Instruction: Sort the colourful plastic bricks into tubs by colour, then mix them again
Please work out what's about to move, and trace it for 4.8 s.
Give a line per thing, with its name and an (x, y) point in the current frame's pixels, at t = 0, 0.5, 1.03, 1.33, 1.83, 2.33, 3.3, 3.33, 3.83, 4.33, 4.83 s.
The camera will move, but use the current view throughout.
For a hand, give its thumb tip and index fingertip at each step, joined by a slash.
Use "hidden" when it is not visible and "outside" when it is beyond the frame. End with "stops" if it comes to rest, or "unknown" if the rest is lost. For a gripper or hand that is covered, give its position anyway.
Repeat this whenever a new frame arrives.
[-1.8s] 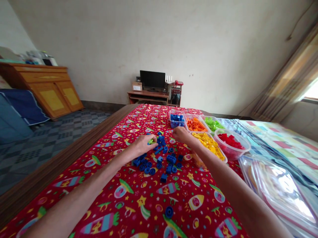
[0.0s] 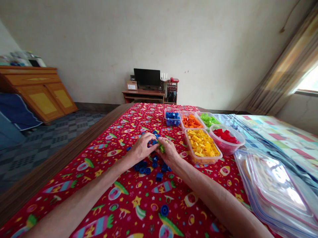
handful of green bricks: (162, 148) (161, 146) (165, 145) (167, 140) hidden hidden hidden hidden hidden hidden hidden
left hand: (157, 143)/(156, 142) (152, 138)/(154, 138) (155, 141)/(158, 141) (154, 140)/(156, 141) (136, 135)/(140, 135) (135, 139)/(139, 137) (150, 139)/(152, 134) (150, 139)/(153, 134) (149, 139)/(153, 133) (150, 141)/(155, 140) (151, 143)/(156, 143)
right hand: (158, 138)/(161, 139) (158, 146)/(156, 137) (163, 137)/(162, 137) (163, 131)/(166, 135) (203, 107)/(203, 109) (205, 107)/(208, 109) (165, 128)/(163, 132) (164, 132)/(161, 137) (198, 107)/(196, 108) (212, 121)/(211, 121) (207, 118)/(205, 118)

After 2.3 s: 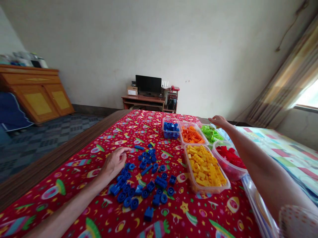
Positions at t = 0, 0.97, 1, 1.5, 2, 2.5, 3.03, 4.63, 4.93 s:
left hand: (126, 155)/(131, 151) (143, 157)/(147, 149) (143, 157)/(148, 149) (142, 157)/(148, 148) (143, 159)/(150, 156) (145, 162)/(151, 160) (145, 163)/(151, 162) (135, 151)/(138, 146) (131, 154)/(134, 143)
right hand: (207, 120)/(211, 122) (163, 146)/(159, 151) (160, 152)/(156, 157) (200, 121)/(198, 120) (216, 136)/(214, 136) (209, 132)/(208, 132) (212, 136)/(208, 134) unknown

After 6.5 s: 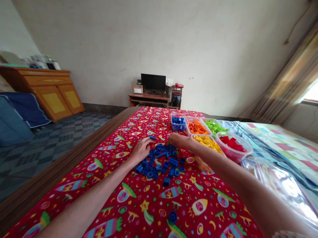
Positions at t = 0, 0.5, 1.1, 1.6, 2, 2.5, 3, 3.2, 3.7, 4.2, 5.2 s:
pile of blue bricks: (161, 163) (161, 163) (161, 163) (161, 163) (159, 164) (163, 163) (171, 159) (174, 157) (172, 156) (169, 154) (168, 155)
left hand: (148, 146)/(154, 143) (149, 146)/(153, 143) (149, 146)/(153, 141) (150, 139)/(149, 133) (162, 140)/(166, 143) (147, 173)/(148, 151) (176, 177)/(180, 159) (178, 177)/(185, 161) (173, 182)/(186, 178) (163, 151)/(163, 141) (155, 141)/(159, 139)
right hand: (171, 142)/(170, 143) (207, 124)/(207, 128) (200, 110)/(198, 115) (159, 164)/(160, 152) (166, 153)/(164, 147) (174, 143)/(171, 142) (178, 138)/(175, 132) (180, 135)/(176, 130) (177, 140)/(173, 136) (175, 151)/(173, 147) (178, 155)/(178, 155)

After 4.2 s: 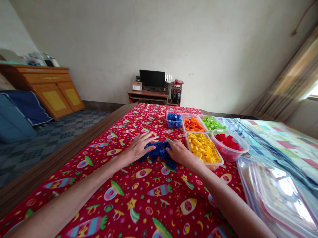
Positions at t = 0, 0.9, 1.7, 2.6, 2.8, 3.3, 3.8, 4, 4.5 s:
handful of blue bricks: hidden hidden hidden hidden hidden hidden (165, 139) (168, 138) (157, 148)
left hand: (155, 149)/(156, 139) (146, 138)/(152, 137) (148, 139)/(152, 138) (149, 140)/(153, 138) stops
right hand: (168, 149)/(166, 144) (170, 153)/(170, 153) (211, 117)/(211, 117) (170, 147)/(168, 147) (170, 142)/(168, 142) (165, 150)/(166, 149) (165, 140)/(164, 142) (164, 132)/(162, 135) (154, 151)/(155, 148)

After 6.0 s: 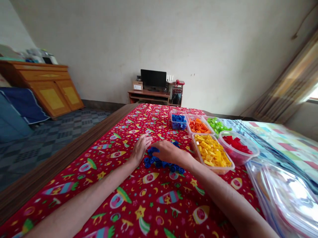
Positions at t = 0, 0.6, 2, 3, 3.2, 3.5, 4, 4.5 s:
handful of blue bricks: (154, 151) (167, 139) hidden hidden hidden hidden hidden hidden
handful of blue bricks: hidden hidden hidden (168, 143) (170, 137) (168, 137) (166, 137) (176, 114)
right hand: (155, 152)/(152, 152) (164, 139)/(164, 139) (175, 106)/(176, 108) (173, 143)/(168, 145) (173, 139)/(169, 140) (169, 142)/(166, 142) (162, 137)/(163, 141) (173, 116)/(175, 118)

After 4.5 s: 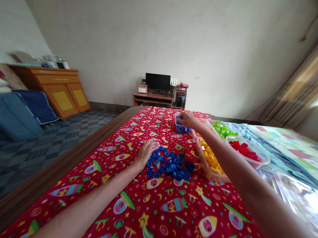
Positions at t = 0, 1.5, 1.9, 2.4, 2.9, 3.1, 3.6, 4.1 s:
handful of blue bricks: hidden (175, 155) (173, 152) (171, 157) (182, 130) (186, 108) hidden hidden
right hand: (178, 119)/(179, 122) (175, 159)/(170, 152) (172, 154)/(169, 152) (172, 160)/(167, 157) (181, 133)/(177, 133) (184, 112)/(182, 111) (183, 139)/(182, 140) (175, 179)/(172, 161)

